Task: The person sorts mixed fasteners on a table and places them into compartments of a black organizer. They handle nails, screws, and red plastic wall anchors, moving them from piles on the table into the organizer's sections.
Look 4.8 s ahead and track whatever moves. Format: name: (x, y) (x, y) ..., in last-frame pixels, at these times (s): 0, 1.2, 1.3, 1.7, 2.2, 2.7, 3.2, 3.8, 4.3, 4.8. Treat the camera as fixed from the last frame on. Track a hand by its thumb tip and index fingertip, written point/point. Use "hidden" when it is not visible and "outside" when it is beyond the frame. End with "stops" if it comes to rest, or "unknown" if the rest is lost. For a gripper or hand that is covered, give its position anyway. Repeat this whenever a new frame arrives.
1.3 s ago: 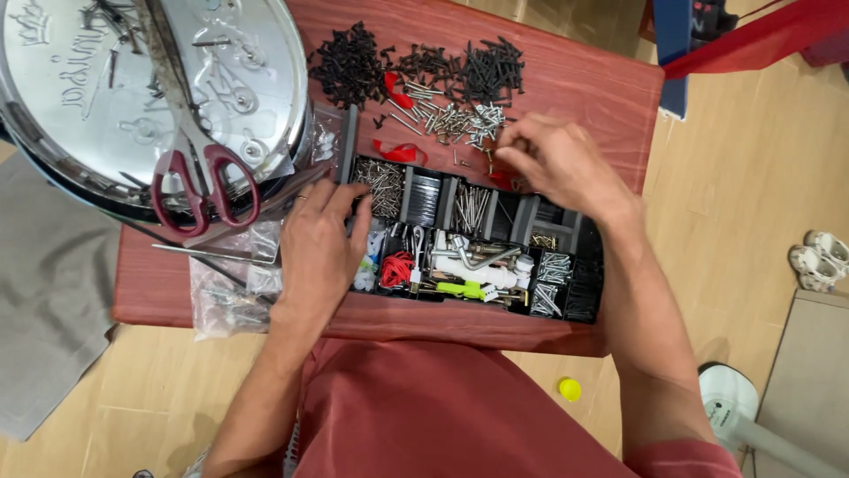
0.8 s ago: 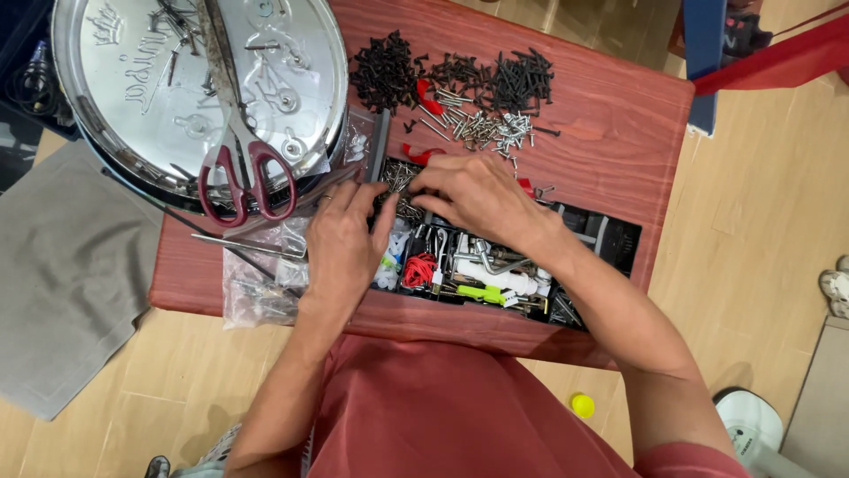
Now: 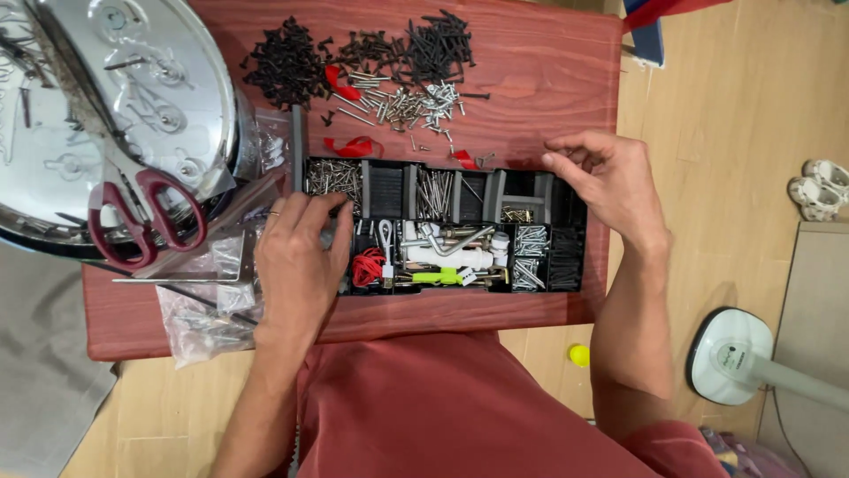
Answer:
bunch of short silver screws: (440, 101) (440, 101) (440, 101) (439, 100) (441, 105) (452, 108) (469, 113) (489, 116) (532, 194) (522, 191)
left hand: (346, 208)/(341, 198) (381, 201)/(372, 192) (382, 200)/(373, 191) (381, 201)/(372, 191) (377, 197)/(369, 188) (377, 198)/(369, 189) (387, 199)/(379, 190) (408, 199)/(401, 190) (441, 201)/(434, 190) (435, 205)/(427, 194)
right hand: (548, 158)/(551, 143) (463, 107)/(464, 92) (444, 111)/(450, 96) (434, 96)/(439, 88) (440, 133)/(451, 89) (441, 129)/(441, 98) (468, 125)/(462, 112) (497, 116)/(497, 107) (541, 195)/(537, 183) (546, 189)/(545, 177)

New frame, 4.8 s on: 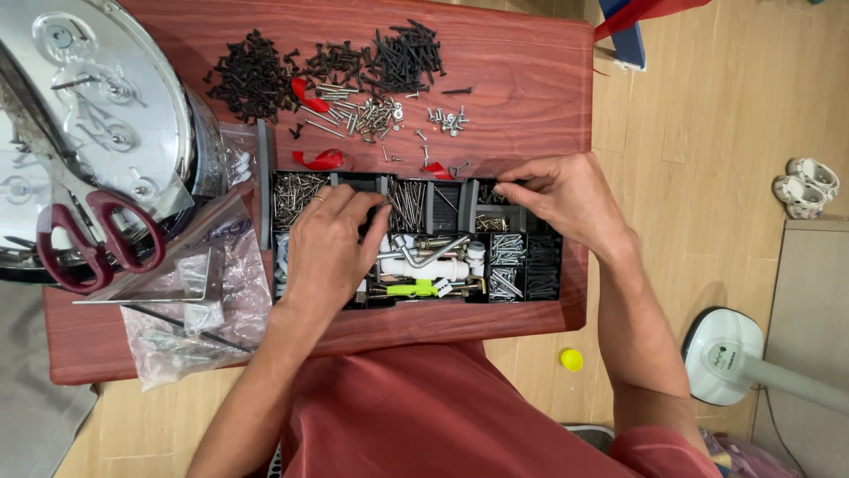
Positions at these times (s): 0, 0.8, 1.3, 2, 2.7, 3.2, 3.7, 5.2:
bunch of silver screws and washers: (448, 119) (404, 120) (377, 120) (406, 113) (424, 114) (422, 116) (492, 169) (494, 191)
left hand: (384, 210)/(376, 199) (339, 199)/(332, 187) (331, 201)/(324, 188) (334, 192)/(328, 178) (379, 139)/(383, 128) (412, 128)/(411, 103) (484, 176)/(487, 157) (390, 126)/(392, 101)
right hand: (502, 189)/(502, 176) (393, 135)/(389, 102) (367, 133)/(364, 111) (411, 129)/(413, 106) (426, 139)/(424, 100) (433, 131)/(419, 102) (499, 187)/(492, 161) (429, 125)/(421, 93)

